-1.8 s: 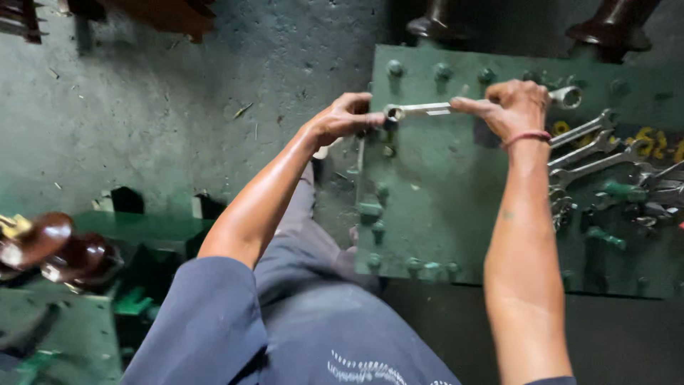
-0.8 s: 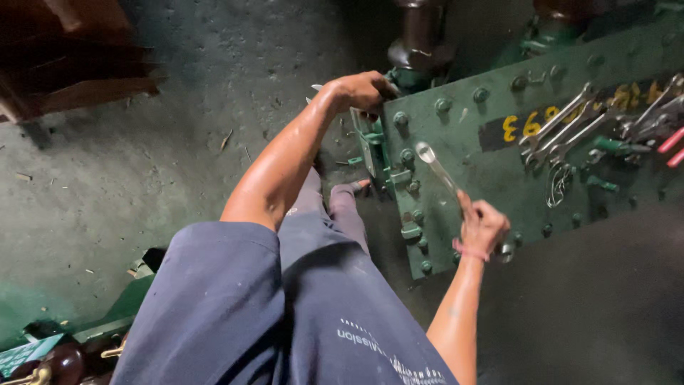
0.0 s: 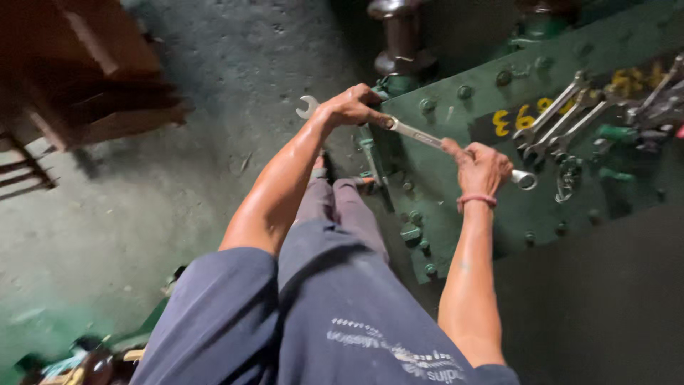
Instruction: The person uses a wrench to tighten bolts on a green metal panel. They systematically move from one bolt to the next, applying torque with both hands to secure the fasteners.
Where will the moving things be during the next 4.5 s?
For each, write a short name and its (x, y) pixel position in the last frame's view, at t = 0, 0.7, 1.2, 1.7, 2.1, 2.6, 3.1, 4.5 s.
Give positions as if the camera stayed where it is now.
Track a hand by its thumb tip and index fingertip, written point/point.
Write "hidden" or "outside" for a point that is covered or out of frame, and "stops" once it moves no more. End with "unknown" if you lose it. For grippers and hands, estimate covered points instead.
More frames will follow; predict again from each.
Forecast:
long silver double ring wrench: (454, 150) (472, 159) (401, 255) (397, 226) (437, 188) (459, 167) (471, 162) (497, 128)
silver open-end wrench: (340, 109) (347, 79) (380, 95) (388, 92) (395, 89) (405, 85) hidden (384, 102)
left hand: (394, 120)/(384, 113) (381, 88)/(384, 93) (408, 112)/(420, 114) (407, 105)/(417, 105) (431, 85)/(414, 109) (432, 103)/(415, 108) (429, 101)/(425, 96) (423, 107)/(413, 103)
right hand: (446, 138)/(472, 160) (458, 140)/(472, 170) (407, 244)/(392, 264) (402, 216)/(389, 236) (439, 175)/(436, 205) (446, 144)/(447, 173) (449, 141)/(457, 169) (458, 125)/(488, 140)

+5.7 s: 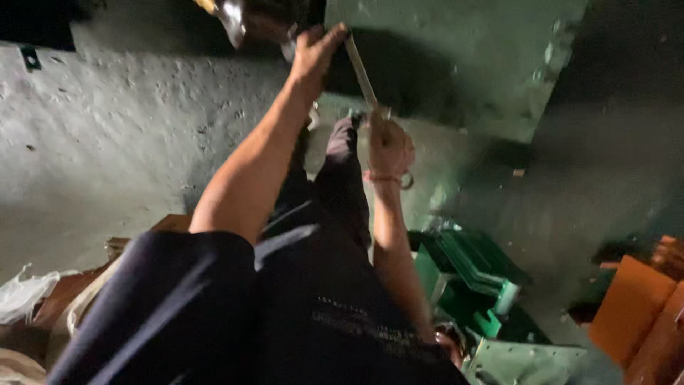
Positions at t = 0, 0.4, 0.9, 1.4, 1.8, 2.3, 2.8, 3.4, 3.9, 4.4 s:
long silver double ring wrench: (374, 107) (431, 25) (430, 41) outside outside (385, 101) outside outside (412, 10) (409, 50)
silver open-end wrench: (318, 80) (318, 76) (317, 71) (322, 85) (320, 86) (312, 85) (321, 82) (316, 82) (309, 75) (302, 75)
left hand: (339, 32)/(342, 33) (347, 32)/(345, 42) (346, 23)/(340, 40) (348, 40)/(345, 47) (347, 31)/(343, 44) (337, 32)/(339, 41) (345, 36)/(343, 44) (341, 35)/(339, 41) (329, 26)/(328, 25) (322, 26)/(331, 30)
right hand: (368, 118)/(376, 140) (417, 33)/(462, 38) (403, 49)/(440, 77) (416, 21)/(459, 2) (408, 14)/outside (395, 87)/(398, 86) outside outside unknown

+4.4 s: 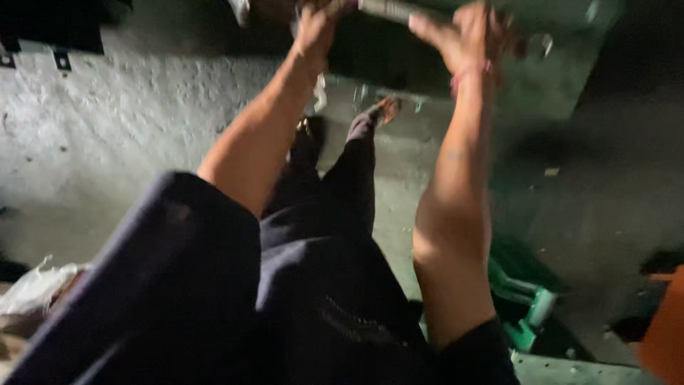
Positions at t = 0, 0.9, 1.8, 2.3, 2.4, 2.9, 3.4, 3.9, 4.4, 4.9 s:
long silver double ring wrench: (438, 24) (440, 40) (415, 83) (451, 24) (463, 14) (339, 75) (467, 2) (428, 54) (434, 88) outside
silver open-end wrench: (322, 59) hidden outside outside outside (330, 16) (322, 4) (320, 11) (320, 10) (330, 29)
left hand: (344, 3)/(353, 9) outside outside outside/(365, 2) outside/(360, 7) (362, 15)/(362, 24) (362, 7)/(368, 8) (359, 3)/(366, 9) (345, 12)/(357, 14) (361, 22)/(363, 29)
right hand: (414, 14)/(465, 26) (421, 30)/(459, 57) (415, 71)/(421, 110) (436, 9)/(460, 48) (440, 9)/(478, 34) (341, 72)/(337, 87) (423, 6)/(467, 12) (406, 27)/(431, 52) (425, 73)/(438, 98) outside

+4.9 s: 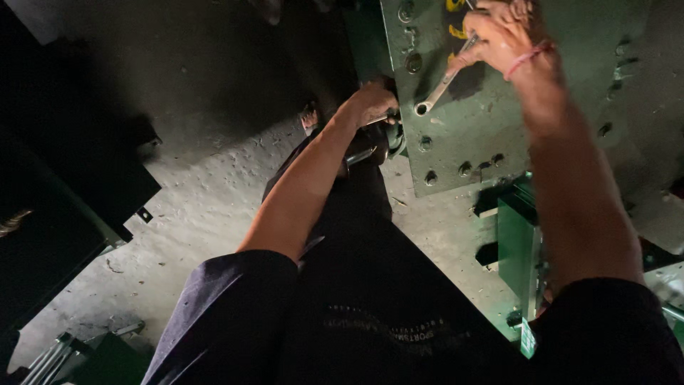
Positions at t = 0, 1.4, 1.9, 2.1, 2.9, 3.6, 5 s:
long silver double ring wrench: (470, 47) (478, 59) (433, 182) (495, 156) (503, 112) (506, 121) (501, 128)
right hand: (450, 74)/(480, 39) (458, 84)/(489, 48) (422, 185)/(422, 181) (479, 148)/(495, 164) (475, 107)/(503, 90) (474, 127)/(504, 130) (474, 133)/(509, 139)

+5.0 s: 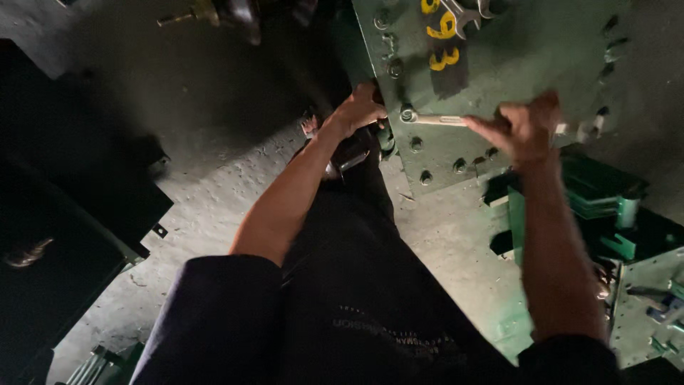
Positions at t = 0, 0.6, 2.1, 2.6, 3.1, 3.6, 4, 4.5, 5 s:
long silver double ring wrench: (497, 124) (476, 142) (473, 144) (400, 182) (497, 107) (462, 79) (379, 169) (462, 174) (464, 72)
silver open-end wrench: (363, 125) (362, 126) (361, 121) (353, 122) (355, 117) (358, 118) (351, 115) (358, 124) (362, 126)
left hand: (394, 113)/(390, 104) (388, 115)/(389, 96) (391, 112)/(394, 105) (383, 109)/(390, 101) (387, 110)/(392, 110) (387, 112)/(390, 112) (387, 109)/(392, 97) (388, 118)/(394, 114) (412, 112)/(403, 108)
right hand: (470, 131)/(505, 134) (453, 131)/(475, 140) (455, 136)/(478, 123) (405, 180)/(392, 182) (454, 118)/(490, 114) (461, 72)/(490, 74) (386, 165)/(379, 177) (444, 157)/(455, 175) (444, 104)/(466, 62)

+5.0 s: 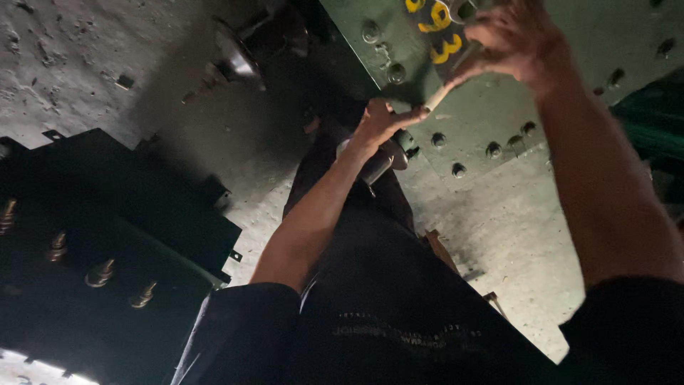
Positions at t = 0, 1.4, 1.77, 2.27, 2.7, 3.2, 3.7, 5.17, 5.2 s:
long silver double ring wrench: (470, 56) (454, 162) (493, 132) (487, 65) (436, 177) (457, 40) (424, 180) (490, 122) (491, 121)
left hand: (423, 114)/(414, 110) (417, 113)/(412, 114) (418, 118)/(394, 128) (418, 115)/(397, 126) (417, 114)/(411, 113) (419, 116)/(404, 123) (414, 114)/(408, 114) (414, 110)/(402, 113) (414, 108)/(401, 111)
right hand: (456, 94)/(470, 44) (452, 150)/(469, 152) (470, 136)/(490, 139) (467, 82)/(495, 45) (436, 173)/(445, 172) (449, 71)/(465, 18) (429, 182)/(432, 194) unknown

